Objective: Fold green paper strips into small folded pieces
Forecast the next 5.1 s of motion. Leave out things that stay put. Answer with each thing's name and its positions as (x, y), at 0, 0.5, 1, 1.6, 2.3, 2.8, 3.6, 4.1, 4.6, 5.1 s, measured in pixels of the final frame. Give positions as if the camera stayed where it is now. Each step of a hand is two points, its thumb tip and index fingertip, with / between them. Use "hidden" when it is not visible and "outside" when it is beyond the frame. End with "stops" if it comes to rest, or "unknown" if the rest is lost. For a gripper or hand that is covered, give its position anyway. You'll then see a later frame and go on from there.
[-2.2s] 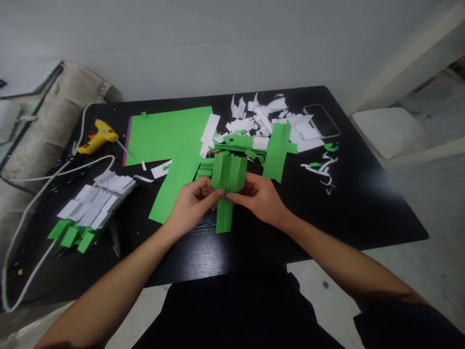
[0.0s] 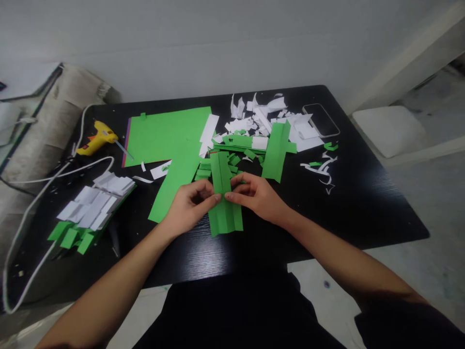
creased green paper strip: (224, 196) (226, 192) (226, 189) (225, 183) (227, 187) (232, 174) (231, 177) (233, 173) (232, 173) (229, 175)
left hand: (223, 196)/(211, 203) (223, 192)/(215, 201) (222, 189)/(214, 201) (222, 191)/(216, 196) (220, 184)/(217, 188) (216, 182)/(213, 181) (210, 184)/(215, 182) (220, 191)/(212, 182) (216, 185)/(202, 186) (219, 185)/(211, 174)
right hand: (222, 200)/(230, 190) (224, 195)/(231, 199) (222, 192)/(238, 201) (225, 194)/(231, 190) (225, 198)/(226, 193) (229, 183)/(238, 185) (226, 195)/(227, 180) (229, 191)/(229, 179) (230, 185)/(239, 183) (232, 183)/(235, 164)

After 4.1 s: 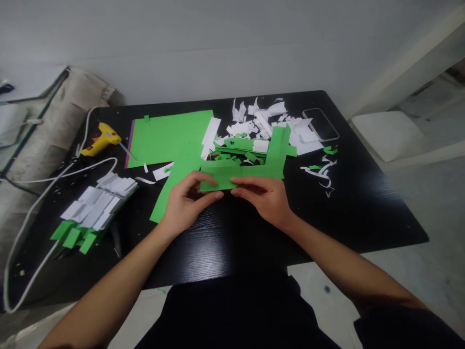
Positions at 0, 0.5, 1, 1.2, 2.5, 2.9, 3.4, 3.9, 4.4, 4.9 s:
creased green paper strip: (235, 175) (234, 175) (231, 177) (231, 181) (233, 187) (234, 190) (232, 178) (227, 182) stops
left hand: (222, 193)/(214, 184) (218, 187)/(205, 188) (221, 187)/(213, 176) (223, 190)/(214, 179) (212, 195)/(223, 191) (226, 192)/(224, 195) (220, 188)/(217, 194) (223, 191)/(219, 199) stops
right hand: (230, 193)/(231, 181) (232, 187)/(240, 185) (234, 185)/(237, 167) (236, 179)/(236, 171) (235, 181)/(237, 173) (230, 191)/(232, 177) (231, 191)/(239, 163) (226, 193)/(235, 180) (224, 194)/(231, 197) (224, 197)/(233, 199)

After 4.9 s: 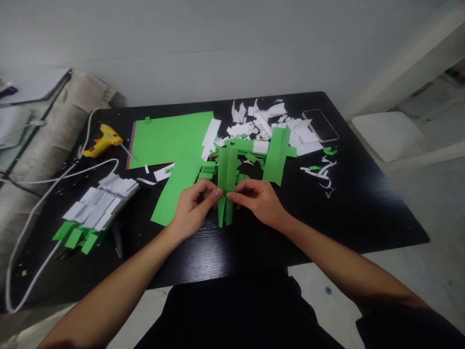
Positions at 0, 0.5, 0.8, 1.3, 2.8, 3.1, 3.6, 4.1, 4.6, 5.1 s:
creased green paper strip: (227, 185) (228, 185) (228, 184) (228, 185) (228, 186) (228, 190) (229, 190) (233, 184) (233, 182) (236, 178)
left hand: (222, 190)/(217, 199) (223, 191)/(218, 199) (223, 190)/(219, 196) (224, 192)/(221, 198) (225, 191)/(219, 200) (222, 187)/(217, 202) (220, 189)/(218, 199) (227, 193)/(222, 204) (227, 193)/(224, 204) (228, 199)/(224, 207)
right hand: (224, 198)/(234, 199) (224, 197)/(236, 200) (225, 196)/(234, 199) (226, 193)/(233, 197) (223, 198)/(237, 204) (223, 200)/(231, 204) (223, 200)/(231, 204) (225, 194)/(239, 201) (228, 191)/(236, 198) (232, 187)/(235, 192)

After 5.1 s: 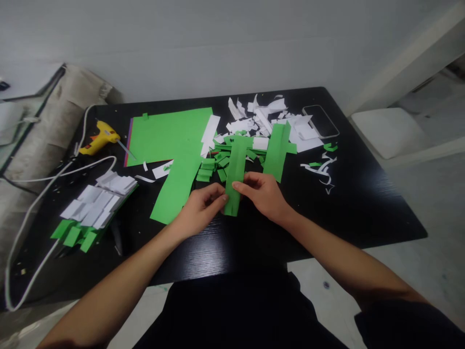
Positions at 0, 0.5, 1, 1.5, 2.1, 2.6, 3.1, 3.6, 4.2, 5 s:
creased green paper strip: (235, 175) (238, 175) (238, 174) (239, 173) (241, 172) (237, 175) (232, 185) (241, 179) (230, 189) (222, 184)
left hand: (228, 196)/(224, 205) (234, 196)/(226, 207) (235, 196)/(228, 206) (234, 196)/(228, 208) (232, 197)/(226, 211) (228, 194)/(226, 200) (227, 193)/(221, 199) (228, 195)/(224, 202) (224, 188)/(223, 192) (223, 184)/(215, 194)
right hand: (231, 184)/(235, 189) (233, 181)/(237, 187) (233, 180)/(239, 187) (233, 177)/(238, 186) (236, 174)/(239, 181) (232, 181)/(236, 186) (225, 194)/(228, 194) (232, 181)/(235, 183) (224, 197)/(225, 194) (225, 190)/(228, 194)

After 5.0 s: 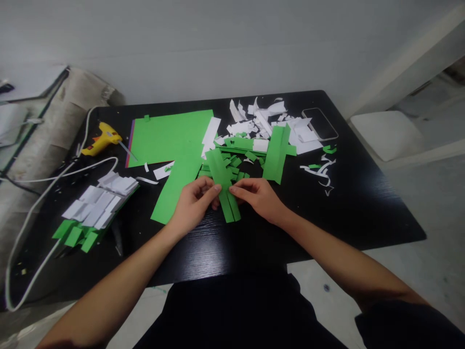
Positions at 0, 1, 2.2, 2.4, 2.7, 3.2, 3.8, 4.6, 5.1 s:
right hand: (226, 191)/(229, 195) (223, 196)/(228, 201) (222, 208)/(227, 212) (222, 206)/(227, 212) (222, 203)/(226, 211) (222, 215)/(225, 215) (224, 217)/(225, 219) (226, 196)/(230, 193) (227, 195)/(230, 192)

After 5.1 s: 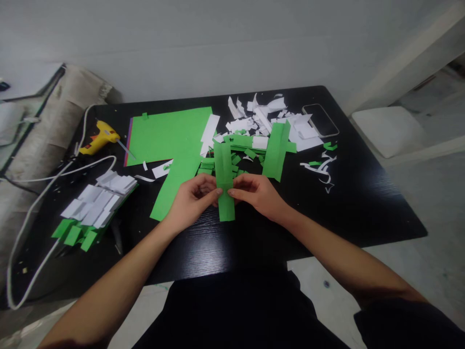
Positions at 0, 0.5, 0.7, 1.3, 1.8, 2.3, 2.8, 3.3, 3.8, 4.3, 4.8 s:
creased green paper strip: (225, 182) (227, 198) (226, 193) (228, 204) (222, 196) (223, 197) (223, 197) (223, 197) (224, 199) stops
left hand: (224, 190)/(220, 189) (222, 191)/(222, 187) (222, 190)/(221, 186) (217, 188)/(224, 189) (225, 191)/(222, 187) (225, 194)/(226, 192) (223, 190)/(228, 182) (221, 185)/(222, 188) stops
right hand: (226, 193)/(229, 190) (230, 190)/(229, 185) (231, 189)/(229, 184) (233, 186)/(228, 184) (227, 193)/(229, 185) (227, 191)/(234, 184) stops

